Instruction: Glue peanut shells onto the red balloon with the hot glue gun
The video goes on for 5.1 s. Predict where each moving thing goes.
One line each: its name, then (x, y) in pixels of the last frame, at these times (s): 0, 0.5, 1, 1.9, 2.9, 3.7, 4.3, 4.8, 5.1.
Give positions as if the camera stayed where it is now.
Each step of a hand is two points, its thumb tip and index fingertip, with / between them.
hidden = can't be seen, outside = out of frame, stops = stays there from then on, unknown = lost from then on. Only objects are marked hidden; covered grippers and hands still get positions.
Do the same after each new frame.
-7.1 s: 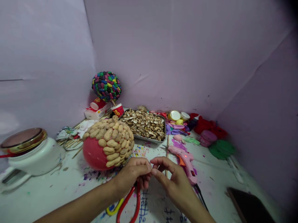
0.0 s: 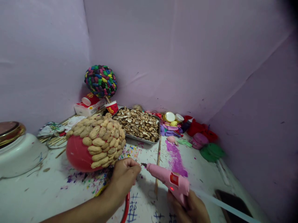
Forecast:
small peanut shell piece: (140, 165) (141, 165) (141, 165) (74, 129) hidden hidden hidden hidden hidden
left hand: (140, 166)/(138, 171) (139, 167)/(138, 172) (140, 166)/(138, 171) (75, 134)/(73, 138) (75, 130)/(79, 134) (62, 153)/(62, 167) (63, 154)/(69, 158) (54, 164)/(76, 149) (59, 133)/(69, 122)

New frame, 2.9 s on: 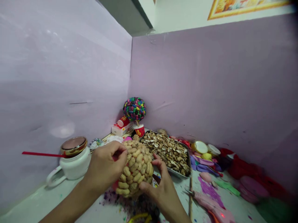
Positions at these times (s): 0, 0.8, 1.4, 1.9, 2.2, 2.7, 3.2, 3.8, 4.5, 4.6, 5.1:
left hand: (126, 151)/(127, 155) (117, 168)/(117, 181) (117, 170)/(119, 174) (111, 177)/(121, 167) (118, 152)/(121, 144) (130, 163)/(131, 145) (130, 166)/(129, 147) stops
right hand: (141, 182)/(151, 162) (138, 182)/(151, 168) (138, 183)/(151, 170) (138, 182)/(152, 169) (144, 184)/(153, 167) (162, 176)/(157, 169) (157, 181)/(149, 163) (155, 182)/(145, 165) (156, 184)/(145, 170) (155, 183)/(145, 170) (157, 177)/(149, 170)

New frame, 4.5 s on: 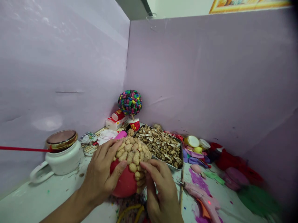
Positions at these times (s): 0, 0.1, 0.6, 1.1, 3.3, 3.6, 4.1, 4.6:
red balloon covered with peanut shells: (129, 166) (129, 167) (129, 167) (128, 166) (165, 143) (172, 141) (167, 145) (153, 154)
red and yellow handled scissors: (140, 209) (140, 209) (140, 209) (140, 209) (140, 209) (147, 215) (117, 173) hidden
left hand: (122, 160)/(123, 141) (122, 161)/(123, 141) (123, 160)/(123, 141) (120, 157)/(121, 140) (129, 183)/(132, 175) outside/(144, 209) (110, 182)/(119, 168) unknown
right hand: (150, 178)/(140, 164) (150, 177)/(140, 164) (152, 171)/(144, 165) (155, 172)/(148, 160) (195, 152)/(182, 143) (203, 152)/(180, 143) (199, 152)/(177, 145) (178, 154)/(159, 150)

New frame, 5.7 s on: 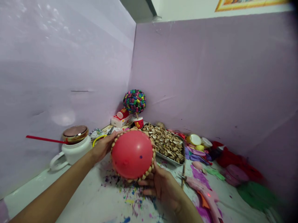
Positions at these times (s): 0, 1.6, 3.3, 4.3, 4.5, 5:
red balloon covered with peanut shells: (133, 155) (123, 151) (120, 152) stops
pink hot glue gun: (204, 193) (204, 193) (204, 193) (204, 193) (208, 197) (227, 193)
peanut shell half: hidden hidden hidden (190, 204) (189, 202) (185, 199)
left hand: (119, 132)/(125, 134) (112, 129)/(113, 130) (165, 186)/(165, 198) (193, 205)/(190, 210) (193, 203)/(188, 208) (188, 200)/(185, 205)
right hand: (152, 161)/(141, 169) (147, 143)/(144, 141) (172, 162)/(164, 159) (224, 200)/(230, 215) (211, 212)/outside (217, 208)/(216, 207)

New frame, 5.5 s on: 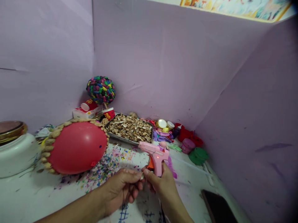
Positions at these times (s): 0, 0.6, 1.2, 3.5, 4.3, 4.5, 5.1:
pink hot glue gun: (156, 155) (161, 155) (158, 160) hidden (160, 174) stops
peanut shell half: (142, 177) (138, 165) (139, 167) (133, 161) stops
left hand: (143, 174)/(143, 182) (139, 168)/(136, 169) (142, 168)/(140, 172) (133, 163)/(132, 166) stops

